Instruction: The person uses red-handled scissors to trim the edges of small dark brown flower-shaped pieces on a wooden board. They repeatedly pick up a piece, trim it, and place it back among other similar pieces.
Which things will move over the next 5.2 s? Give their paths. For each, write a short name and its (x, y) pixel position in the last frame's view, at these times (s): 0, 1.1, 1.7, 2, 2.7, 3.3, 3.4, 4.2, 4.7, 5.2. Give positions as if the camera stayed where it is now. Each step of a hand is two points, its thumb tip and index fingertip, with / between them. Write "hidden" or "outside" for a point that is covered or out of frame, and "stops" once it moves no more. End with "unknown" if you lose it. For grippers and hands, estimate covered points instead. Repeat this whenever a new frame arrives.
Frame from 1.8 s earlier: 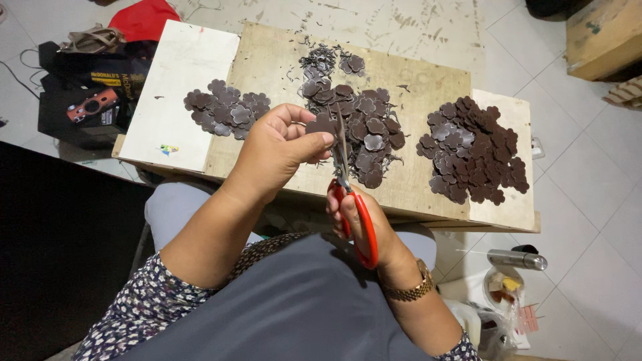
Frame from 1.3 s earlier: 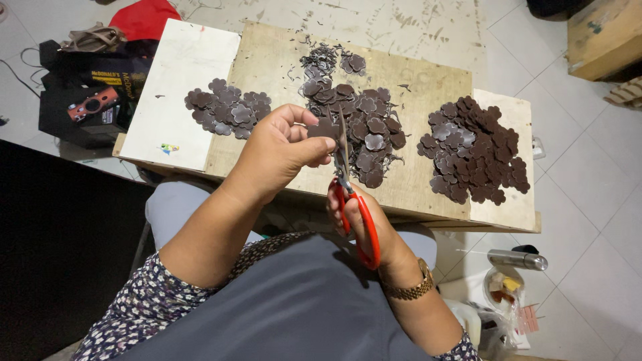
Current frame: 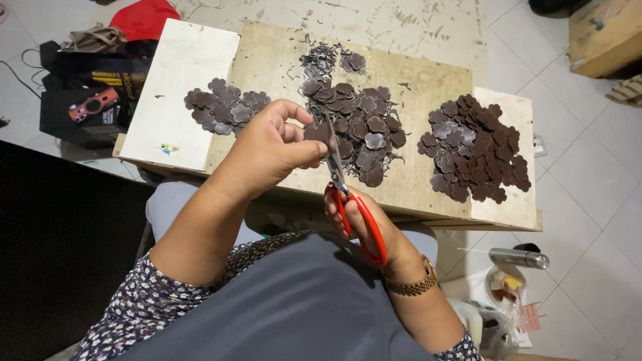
red-handled scissors: (342, 189) (342, 188) (346, 190) (348, 190) (354, 188) (355, 189) (356, 189) (358, 190) (352, 185) (350, 184)
dark brown flower-shaped piece: (318, 135) (321, 139) (328, 141) (333, 144) (340, 146) (341, 145) (343, 146) (344, 151) (336, 149) (328, 145)
left hand: (320, 145)/(310, 122) (322, 144)/(313, 132) (328, 144)/(320, 139) (330, 144)/(325, 140) (338, 149)/(337, 147) (337, 141)/(337, 144) (338, 143)/(337, 146) (340, 149)/(336, 148) (332, 145)/(331, 145) (328, 139)/(325, 142)
right hand: (350, 202)/(328, 210) (350, 204)/(326, 208) (356, 207)/(324, 206) (357, 206)/(326, 202) (372, 204)/(330, 201) (368, 203)/(327, 204) (366, 200)/(328, 203) (364, 199)/(340, 209) (356, 196)/(340, 210) (349, 195)/(339, 209)

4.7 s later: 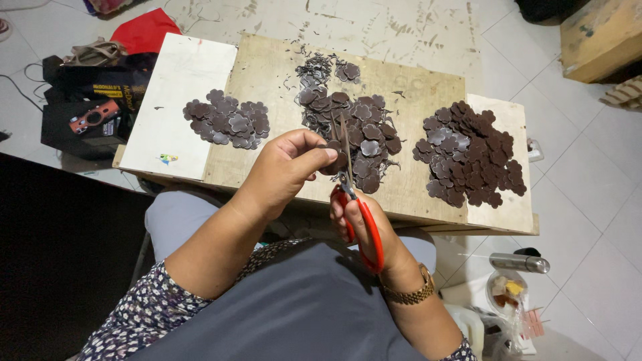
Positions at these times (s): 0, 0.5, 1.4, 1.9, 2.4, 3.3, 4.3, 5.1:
red-handled scissors: (349, 193) (347, 192) (343, 191) (341, 194) (341, 192) (341, 192) (381, 185) (399, 193)
dark brown flower-shaped piece: (333, 156) (325, 153) (314, 144) (315, 146) (318, 144) (316, 142) (303, 145) hidden
left hand: (329, 153)/(328, 153) (325, 147)/(323, 150) (318, 143)/(319, 138) (322, 146)/(319, 138) (325, 145)/(322, 137) (321, 145)/(318, 130) (300, 137)/(298, 132) (281, 149)/(249, 113)
right hand: (353, 204)/(337, 217) (346, 202)/(337, 215) (339, 201)/(324, 208) (344, 205)/(322, 213) (346, 200)/(326, 213) (345, 199)/(333, 221) (362, 189)/(369, 199) (380, 202)/(390, 208)

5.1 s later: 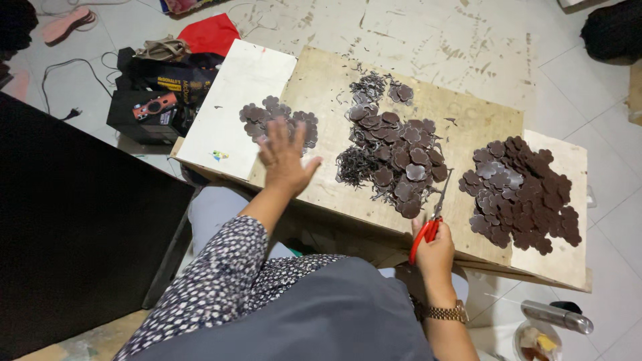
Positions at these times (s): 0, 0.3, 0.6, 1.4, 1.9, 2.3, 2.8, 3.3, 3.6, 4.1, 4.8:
red-handled scissors: (435, 217) (415, 222) (413, 225) (455, 179) (452, 185) (424, 174) (431, 189) (431, 185) (429, 182) (426, 181) (414, 178)
large handful of brown flower pieces: (278, 120) (278, 120) (278, 120) (278, 120) (278, 120) (278, 120) (277, 125) (284, 127) (281, 123) (269, 113) (345, 94)
left hand: (323, 156)/(298, 119) (334, 140)/(325, 118) (314, 137)/(303, 112) (339, 184)/(327, 141) (344, 189)/(332, 143) (335, 168)/(309, 128) (313, 150)/(293, 114) (304, 140)/(293, 118) (295, 130)/(283, 109) (280, 101)/(273, 96) (348, 77)/(350, 81)
right hand: (414, 222)/(424, 230) (404, 231)/(417, 234) (404, 231)/(417, 232) (440, 181)/(458, 185) (435, 181)/(458, 185) (408, 171)/(433, 166) (413, 191)/(436, 191) (413, 187)/(436, 187) (413, 184)/(437, 184) (409, 184)/(430, 186) (399, 179)/(420, 178)

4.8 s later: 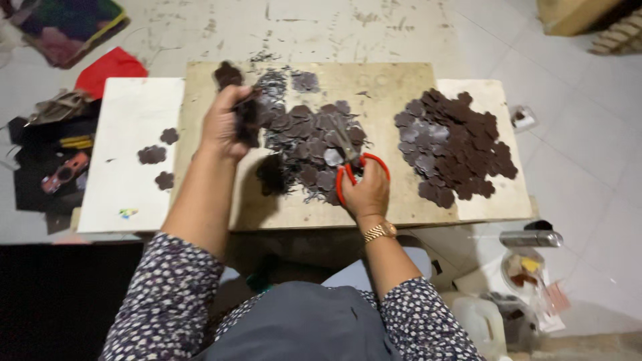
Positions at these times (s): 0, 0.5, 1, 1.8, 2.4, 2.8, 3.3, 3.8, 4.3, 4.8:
red-handled scissors: (355, 161) (339, 162) (341, 170) (367, 162) (380, 156) (377, 155) stops
large handful of brown flower pieces: (241, 105) (435, 131) (431, 146) (431, 146) hidden hidden hidden hidden hidden hidden
small handful of brown flower pieces: (157, 156) (157, 156) (157, 156) (157, 156) (175, 144) (163, 153) (163, 161) (162, 181) (168, 171) (174, 175)
left hand: (245, 83)/(249, 87) (453, 140)/(435, 116) (470, 182)/(453, 129) (236, 167)/(160, 142) (208, 135)/(186, 126) (201, 138)/(150, 121) (186, 143)/(173, 147) (164, 144)/(155, 152) (200, 152)/(186, 161) (203, 161)/(188, 168)
right hand: (341, 167)/(361, 159) (333, 174)/(347, 157) (340, 181)/(355, 163) (352, 169)/(373, 160) (366, 165)/(387, 155) stops

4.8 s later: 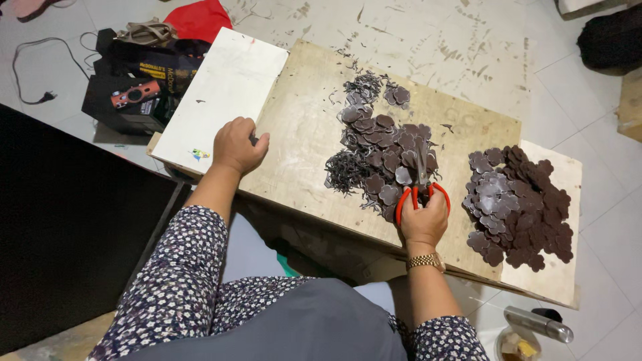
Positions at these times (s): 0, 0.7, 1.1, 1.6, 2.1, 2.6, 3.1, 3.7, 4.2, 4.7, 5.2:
red-handled scissors: (422, 187) (406, 177) (398, 181) (422, 191) (405, 185) (399, 191) (417, 191) (423, 190) (425, 183) stops
small handful of brown flower pieces: (252, 138) (248, 138) (249, 136) (254, 130) (518, 194) hidden hidden hidden hidden hidden hidden
small stack of brown flower pieces: (397, 95) (397, 95) (397, 95) (397, 95) (397, 95) (397, 95) (397, 95) (388, 126) hidden hidden hidden
left hand: (269, 133)/(255, 135) (260, 129)/(246, 138) (260, 126)/(247, 135) (263, 118)/(250, 128) (527, 197)/(505, 195) (516, 208)/(523, 168) (412, 112)/(396, 74) (392, 134)/(380, 120) (352, 126)/(337, 113) (363, 194)/(336, 138) (357, 192)/(354, 168)
right hand: (406, 190)/(429, 189) (390, 181)/(414, 180) (382, 180)/(408, 173) (409, 193)/(429, 191) (391, 194)/(411, 189) (388, 199)/(410, 194) (402, 198)/(426, 196) (409, 199)/(428, 197) (411, 190)/(430, 188) (411, 191)/(429, 188) (412, 188)/(434, 183)

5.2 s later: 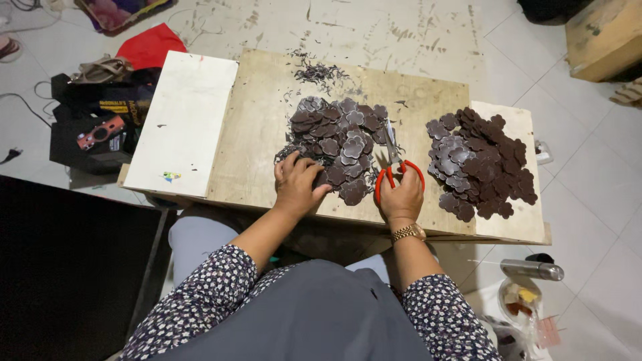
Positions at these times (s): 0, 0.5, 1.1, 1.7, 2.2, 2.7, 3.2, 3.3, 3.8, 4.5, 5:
red-handled scissors: (395, 164) (374, 190) (391, 153) (425, 166) (396, 167) (370, 175) (357, 195) (351, 201) stops
dark brown flower-shaped piece: hidden (323, 170) (335, 142) (350, 173) (332, 151) (325, 148) (331, 151) (333, 153) stops
left hand: (332, 186)/(324, 164) (327, 166)/(325, 153) (325, 147)/(327, 132) (335, 174)/(332, 150) (324, 161)/(320, 142) (316, 150)/(316, 143) (320, 154)/(317, 134) (320, 157)/(315, 135) (324, 160)/(309, 130) (333, 167)/(313, 132) (335, 165)/(313, 130)
right hand: (384, 172)/(403, 162) (361, 195)/(378, 193) (372, 155)/(368, 156) (374, 168)/(388, 173) (355, 177)/(367, 174) (347, 192)/(358, 176) (347, 213)/(335, 202) (343, 220)/(330, 208) (346, 222)/(327, 213) (354, 221)/(329, 216) (353, 221)/(332, 222)

